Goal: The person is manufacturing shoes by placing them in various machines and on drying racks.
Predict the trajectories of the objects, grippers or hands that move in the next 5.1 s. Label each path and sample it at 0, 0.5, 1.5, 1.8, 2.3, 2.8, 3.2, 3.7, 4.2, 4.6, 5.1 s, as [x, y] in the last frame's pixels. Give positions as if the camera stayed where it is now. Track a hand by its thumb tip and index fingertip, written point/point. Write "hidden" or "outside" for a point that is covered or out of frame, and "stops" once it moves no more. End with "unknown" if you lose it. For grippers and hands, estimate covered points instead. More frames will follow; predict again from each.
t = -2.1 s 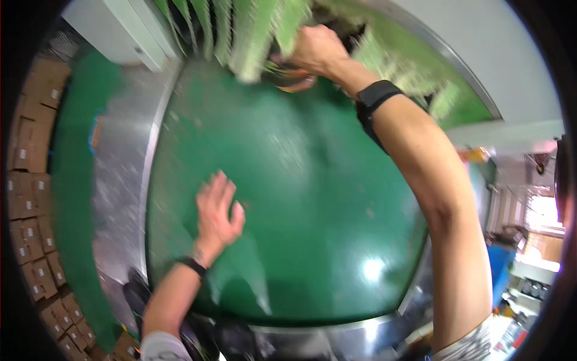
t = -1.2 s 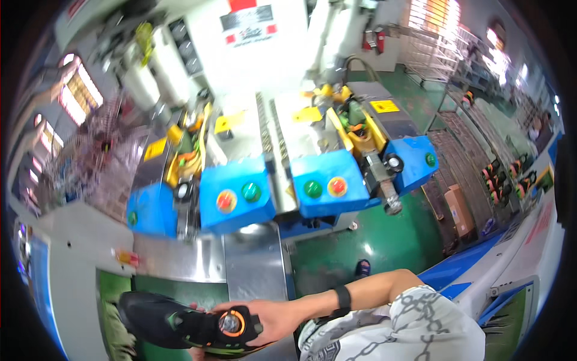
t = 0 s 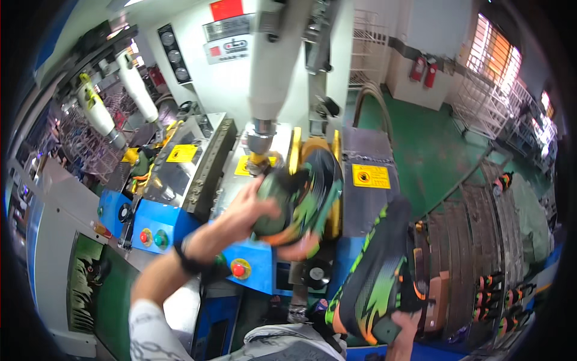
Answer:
black and green sneaker on a last: [379, 275] [306, 184] [282, 203] stops
black and green sneaker on a last: [302, 203] [188, 336] [193, 317] [186, 333] [165, 352] [156, 347] outside hidden hidden hidden hidden
black and green sneaker on a last: outside outside outside outside outside outside [141, 349] outside hidden hidden hidden
left hand: [262, 223]/[269, 202] outside [173, 333]/[178, 323] [175, 355]/[176, 345] outside outside outside/[129, 352] unknown
right hand: [391, 310]/[404, 272] [314, 175]/[323, 169] [195, 262]/[197, 235] [181, 324]/[178, 302] [206, 340]/[195, 321] [169, 359]/[166, 348] outside unknown

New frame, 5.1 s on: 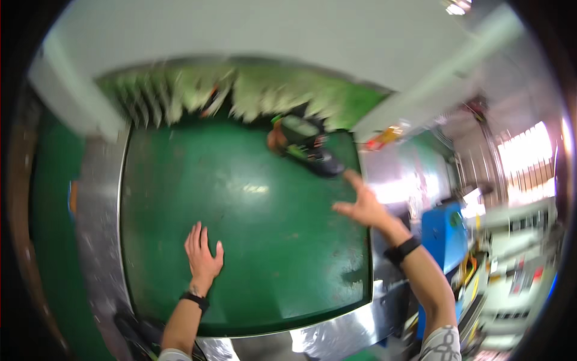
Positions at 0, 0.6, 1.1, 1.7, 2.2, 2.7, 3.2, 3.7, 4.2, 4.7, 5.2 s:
black and green sneaker on a last: [305, 144] [307, 291] outside [442, 357] [458, 334] [468, 255] [464, 252] [486, 261] stops
black and green sneaker on a last: [488, 277] [488, 277] [488, 277] [488, 277] [494, 257] [373, 266] [372, 322] [413, 325] [413, 325] [371, 318] [306, 354]
left hand: [218, 244]/[206, 227] [233, 245]/[221, 229] outside [462, 293]/[468, 263] [483, 250]/[486, 243] [325, 301]/[329, 278] [356, 351]/[353, 328] [425, 301]/[431, 279] [436, 295]/[441, 275] [367, 349]/[368, 318] outside
right hand: [341, 204]/[352, 172] [306, 306]/[311, 274] outside outside [451, 354]/[452, 346] [472, 254]/[473, 257] [471, 247]/[468, 253] [454, 275]/[464, 259] [448, 268]/[455, 257] [437, 340]/[456, 327] outside

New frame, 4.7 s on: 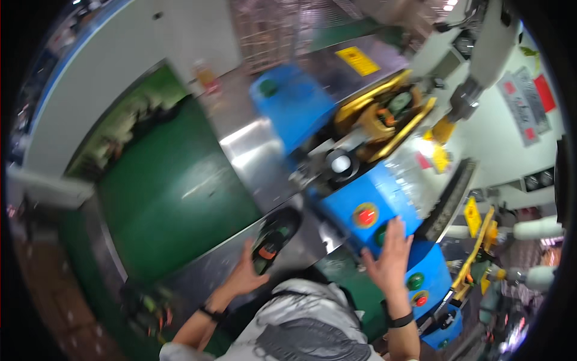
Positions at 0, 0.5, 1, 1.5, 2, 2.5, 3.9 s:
black and green sneaker on a last: [475, 270] [475, 270] [475, 270] [475, 270] [475, 270] [475, 270] [466, 288]
black and green sneaker on a last: [274, 237] [233, 292] [170, 295] [177, 297] stops
black and green sneaker on a last: hidden [112, 157] [112, 157] [116, 159] [135, 203] [172, 251] [441, 329]
left hand: [269, 272]/[254, 237] [225, 312]/[216, 299] [167, 302]/[146, 301] [142, 229]/[133, 222] [142, 231]/[135, 224] [153, 262]/[155, 222] [456, 289]/[461, 277]
right hand: [372, 246]/[396, 219] [338, 297]/[336, 286] [215, 270]/[215, 264] [122, 162]/[120, 147] [144, 202]/[155, 191] [200, 299]/[225, 274] [428, 357]/[434, 347]

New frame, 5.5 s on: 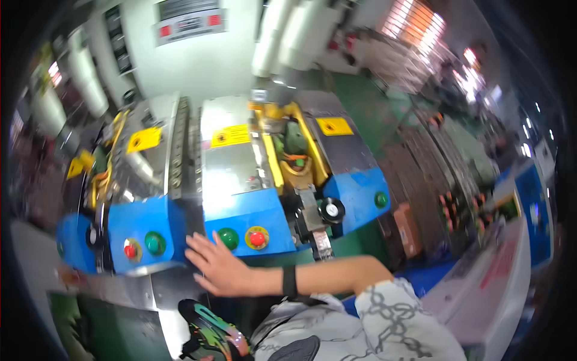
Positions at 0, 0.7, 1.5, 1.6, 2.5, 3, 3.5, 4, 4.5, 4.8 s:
black and green sneaker on a last: [215, 334] outside outside outside outside hidden hidden hidden hidden hidden
black and green sneaker on a last: [101, 171] [101, 171] [101, 171] [101, 171] [101, 171] [101, 171] [101, 171] [101, 171] [101, 169] [91, 160]
left hand: [208, 359]/[204, 352] outside outside outside outside outside [205, 360]/[188, 351] [105, 206]/[87, 194] [109, 178]/[110, 165] [96, 168]/[96, 158]
right hand: [196, 281]/[187, 257] [234, 356]/[207, 336] outside outside unknown

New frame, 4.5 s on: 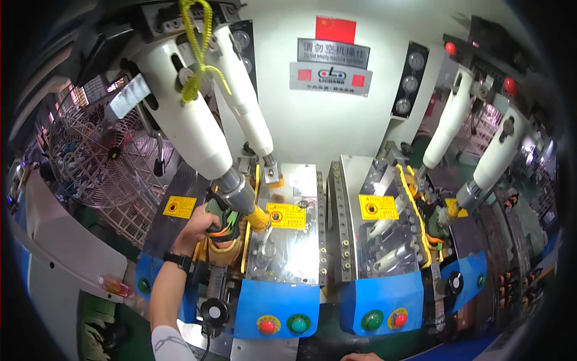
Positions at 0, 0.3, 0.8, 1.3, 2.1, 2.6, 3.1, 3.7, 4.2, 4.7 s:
black and green sneaker on a last: [223, 215] [223, 207] [202, 344] [480, 347] [503, 318] [514, 308] [512, 313] [505, 311] [483, 307] [481, 315]
left hand: [219, 220]/[223, 206] [212, 209]/[215, 198] outside/[165, 357] outside [481, 352]/[505, 323] [493, 342]/[507, 316] [494, 349]/[515, 309] [471, 346]/[485, 323] [477, 301]/[465, 296] [475, 310]/[462, 308]
right hand: outside outside outside [463, 348]/[444, 336] [491, 315]/[495, 302] [505, 308]/[500, 294] [504, 317]/[498, 300] [504, 318]/[501, 305] [491, 305]/[491, 312] [503, 308]/[503, 314]

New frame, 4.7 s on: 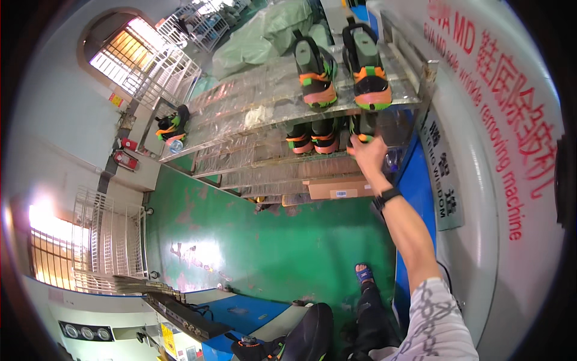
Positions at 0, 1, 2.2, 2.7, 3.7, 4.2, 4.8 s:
black and green sneaker on a last: [293, 338] outside hidden hidden hidden hidden hidden

